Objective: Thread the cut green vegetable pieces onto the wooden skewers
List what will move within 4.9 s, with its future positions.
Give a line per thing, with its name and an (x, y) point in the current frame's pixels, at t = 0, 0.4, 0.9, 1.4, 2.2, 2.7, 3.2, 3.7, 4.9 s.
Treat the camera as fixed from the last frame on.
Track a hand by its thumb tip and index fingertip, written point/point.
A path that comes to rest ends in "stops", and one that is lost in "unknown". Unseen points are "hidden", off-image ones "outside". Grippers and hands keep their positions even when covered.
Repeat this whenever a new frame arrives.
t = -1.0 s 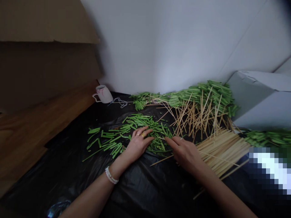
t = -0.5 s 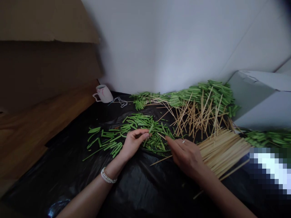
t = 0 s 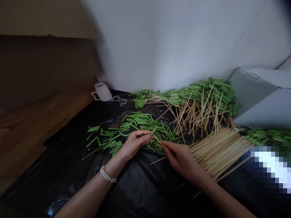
cut green vegetable piece: (153, 132) (153, 132) (152, 134) (152, 135) (150, 132) (150, 133) (154, 140) (160, 138) (156, 142)
left hand: (151, 136)/(152, 133) (151, 137)/(151, 133) (151, 136)/(151, 133) (152, 137)/(151, 135) (149, 135)/(148, 134) (152, 137)/(150, 137) (155, 140)/(153, 140) (152, 137)/(154, 138) (146, 132)/(147, 128)

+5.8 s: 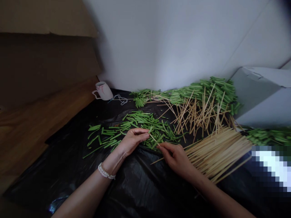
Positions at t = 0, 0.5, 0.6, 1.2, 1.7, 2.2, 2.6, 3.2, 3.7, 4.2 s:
wooden skewer: (156, 141) (156, 143) (156, 143) (163, 136) (162, 136) (161, 138) (157, 142) stops
cut green vegetable piece: (156, 143) (156, 145) (157, 145) (163, 135) (162, 135) (161, 137) (156, 142) stops
cut green vegetable piece: (150, 131) (152, 137) (155, 142) (162, 133) (161, 133) (159, 135) (155, 140) stops
cut green vegetable piece: hidden hidden hidden hidden (141, 136) (144, 128) (148, 130) (149, 129) (148, 131) (149, 132)
left hand: (150, 135)/(149, 131) (153, 140)/(151, 139) (156, 143)/(153, 143) (145, 129)/(145, 131) (142, 137)/(141, 137) (145, 131)/(145, 130) (148, 134)/(149, 131) stops
right hand: (160, 147)/(158, 155) (160, 148)/(155, 152) (160, 149)/(155, 152) (165, 141)/(161, 143) (164, 141)/(162, 146) (163, 142)/(160, 147) (160, 147)/(157, 152) (160, 147)/(159, 155) (159, 148)/(158, 155) (159, 148)/(157, 154)

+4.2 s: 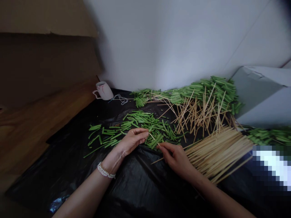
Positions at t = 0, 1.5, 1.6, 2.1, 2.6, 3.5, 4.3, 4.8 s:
wooden skewer: (156, 142) (163, 136) (164, 136) (162, 137) (158, 141) (157, 142) (159, 142) (167, 134)
cut green vegetable piece: (156, 142) (163, 135) (163, 135) (161, 136) (158, 141) (157, 141) (158, 140) (166, 132)
cut green vegetable piece: (155, 140) (162, 133) (162, 133) (161, 134) (156, 139) (156, 139) (156, 138) hidden
cut green vegetable piece: (149, 131) (161, 131) (161, 131) (160, 132) (155, 137) (154, 138) (155, 137) hidden
cut green vegetable piece: hidden hidden (152, 146) (149, 130) (149, 130) (150, 132) (154, 135) hidden
left hand: (149, 134)/(148, 132) (151, 148)/(152, 147) (152, 146)/(153, 146) (148, 132)/(150, 132) (148, 131)/(149, 130) (149, 133)/(149, 132) (153, 136)/(154, 138) (150, 136)/(154, 131)
right hand: (160, 147)/(157, 153) (165, 140)/(163, 145) (165, 140)/(163, 145) (164, 141)/(160, 145) (160, 146)/(158, 152) (160, 147)/(157, 152) (162, 145)/(158, 150) (167, 138)/(163, 139)

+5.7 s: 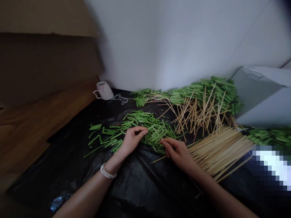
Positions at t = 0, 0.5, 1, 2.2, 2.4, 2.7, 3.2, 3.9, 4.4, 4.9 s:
cut green vegetable piece: (149, 128) (148, 127) (149, 129) (155, 132) hidden hidden hidden hidden hidden hidden
right hand: (163, 142)/(161, 148) (160, 145)/(159, 152) (160, 145)/(159, 153) (162, 142)/(159, 147) (165, 139)/(161, 143) (165, 140)/(161, 142) (164, 140)/(160, 142) (163, 141)/(160, 146) (160, 145)/(160, 151) (160, 146)/(159, 153)

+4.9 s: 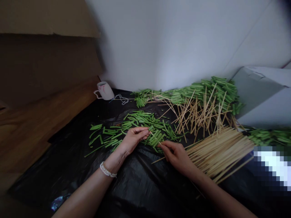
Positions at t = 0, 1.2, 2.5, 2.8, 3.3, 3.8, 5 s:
cut green vegetable piece: (158, 140) (158, 142) (161, 137) (161, 137) (158, 140) (157, 141) (155, 135)
cut green vegetable piece: hidden hidden (133, 133) (136, 125) (148, 129) (148, 130) (148, 127)
left hand: (149, 131)/(150, 129) (152, 136)/(151, 136) (131, 136)/(136, 133) (136, 129)/(138, 125) (148, 133)/(148, 129) (148, 132)/(148, 130) (150, 133)/(149, 132)
right hand: (161, 146)/(159, 153) (161, 147)/(157, 152) (163, 142)/(161, 147) (163, 142)/(160, 147) (160, 145)/(160, 152) (160, 146)/(159, 153) (161, 145)/(157, 150)

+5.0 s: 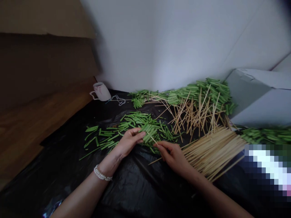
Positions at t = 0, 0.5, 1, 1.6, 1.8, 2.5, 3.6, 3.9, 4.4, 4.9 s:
wooden skewer: (156, 142) (144, 139) (168, 97) (216, 103) hidden hidden hidden hidden hidden hidden
cut green vegetable piece: (151, 136) (127, 120) (159, 70) hidden hidden hidden hidden hidden hidden hidden
cut green vegetable piece: (145, 128) (121, 113) (152, 50) hidden hidden hidden hidden hidden hidden hidden
wooden skewer: (159, 159) (159, 159) (159, 159) (159, 159) (159, 159) (159, 159) (173, 153) (172, 149) (171, 147) (172, 146)
left hand: (146, 134)/(146, 133) (122, 116)/(122, 119) (123, 120)/(131, 120) (130, 123)/(134, 122) (130, 123)/(135, 122) (132, 124)/(135, 123) stops
right hand: (157, 146)/(154, 151) (155, 152)/(153, 158) (180, 130)/(173, 131) (213, 115)/(214, 106) (214, 115)/(213, 108) (194, 151)/(189, 155) (206, 143)/(198, 144) (204, 141)/(199, 143) (199, 138)/(195, 140) (197, 140)/(194, 143)

